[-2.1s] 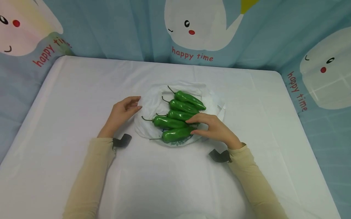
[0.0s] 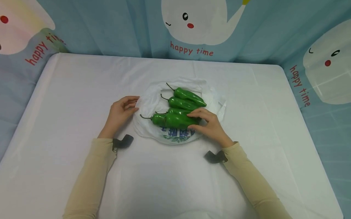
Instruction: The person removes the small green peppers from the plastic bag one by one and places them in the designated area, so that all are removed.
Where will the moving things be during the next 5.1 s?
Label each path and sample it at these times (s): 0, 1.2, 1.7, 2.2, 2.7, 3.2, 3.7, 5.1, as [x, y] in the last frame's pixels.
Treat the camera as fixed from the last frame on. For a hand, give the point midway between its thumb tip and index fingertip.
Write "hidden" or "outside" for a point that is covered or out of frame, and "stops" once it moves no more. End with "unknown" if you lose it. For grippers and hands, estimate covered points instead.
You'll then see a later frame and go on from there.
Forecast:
green pepper: [180, 120] [180, 115] [180, 113] [188, 100] [209, 91] [222, 81] [229, 84] [227, 88]
right hand: [186, 123] [183, 122] [186, 119] [196, 109] [214, 97] [226, 87] [232, 88] [229, 90]

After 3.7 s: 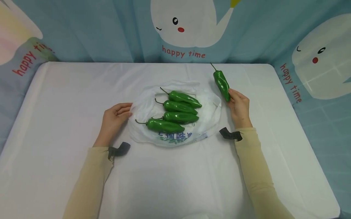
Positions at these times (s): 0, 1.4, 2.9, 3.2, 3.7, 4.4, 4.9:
right hand: [226, 89] [223, 91] [223, 92] [226, 91] [227, 88] [201, 98] [184, 112]

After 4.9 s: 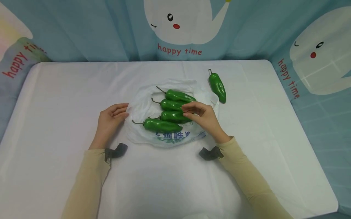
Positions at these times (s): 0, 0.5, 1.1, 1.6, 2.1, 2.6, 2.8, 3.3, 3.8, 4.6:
green pepper: [161, 126] [161, 126] [161, 126] [160, 127] [159, 131] [158, 130] [159, 125] [172, 110] [186, 99] [198, 92]
right hand: [181, 112] [174, 119] [169, 124] [167, 128] [164, 134] [165, 134] [167, 130] [180, 116] [193, 105] [204, 99]

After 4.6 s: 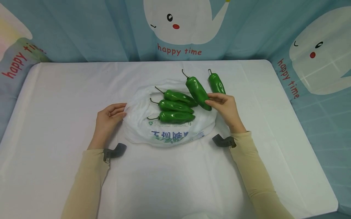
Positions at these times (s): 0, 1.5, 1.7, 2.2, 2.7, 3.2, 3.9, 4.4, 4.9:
green pepper: [198, 92] [214, 85] [216, 84] [228, 81] [233, 85] [230, 88] [230, 89] [228, 86] [226, 86]
right hand: [204, 99] [218, 91] [220, 90] [230, 88] [234, 90] [232, 93] [236, 96] [233, 95] [230, 95]

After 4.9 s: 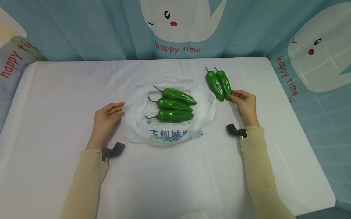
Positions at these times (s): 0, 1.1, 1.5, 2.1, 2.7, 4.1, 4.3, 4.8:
right hand: [229, 93] [226, 93] [226, 92] [232, 89] [227, 85] [192, 104] [189, 107] [186, 112]

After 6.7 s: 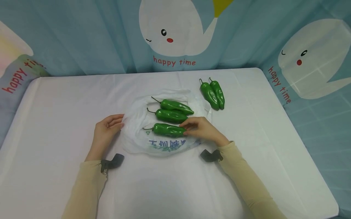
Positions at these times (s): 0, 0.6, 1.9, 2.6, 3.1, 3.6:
green pepper: [169, 130] [173, 126] [186, 106] [195, 99] [204, 91] [213, 88]
right hand: [179, 132] [185, 126] [197, 112] [204, 106] [211, 100] [219, 97]

